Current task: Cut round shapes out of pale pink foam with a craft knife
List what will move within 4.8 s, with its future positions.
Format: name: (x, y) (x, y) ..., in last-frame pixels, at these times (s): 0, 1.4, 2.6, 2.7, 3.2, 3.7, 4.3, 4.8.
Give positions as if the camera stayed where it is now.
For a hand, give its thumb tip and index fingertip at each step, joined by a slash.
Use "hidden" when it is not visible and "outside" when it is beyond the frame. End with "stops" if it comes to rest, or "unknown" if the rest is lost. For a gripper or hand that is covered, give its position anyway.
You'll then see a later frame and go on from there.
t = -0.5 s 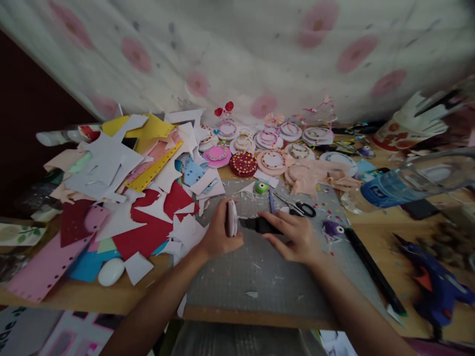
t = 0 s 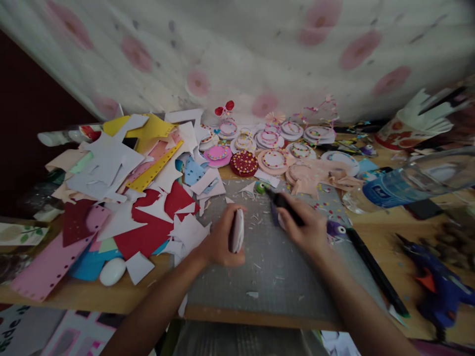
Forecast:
stack of pale pink foam discs: (237, 230) (239, 221) (235, 218) (236, 218) (235, 218) (235, 216) (230, 217) (218, 217)
black craft knife: (286, 208) (258, 234) (258, 233) (258, 234) (256, 234) (259, 231) (281, 212) (290, 208)
left hand: (240, 250)/(247, 211) (249, 253)/(252, 210) (249, 247)/(244, 204) (251, 248)/(245, 204) (253, 248)/(244, 202) (254, 244)/(242, 201) (242, 237)/(245, 200) (211, 198)/(235, 200)
right hand: (279, 215)/(276, 198) (260, 242)/(252, 221) (260, 241)/(252, 220) (259, 241)/(251, 221) (259, 242)/(252, 222) (260, 237)/(256, 218) (277, 215)/(276, 199) (282, 210)/(283, 199)

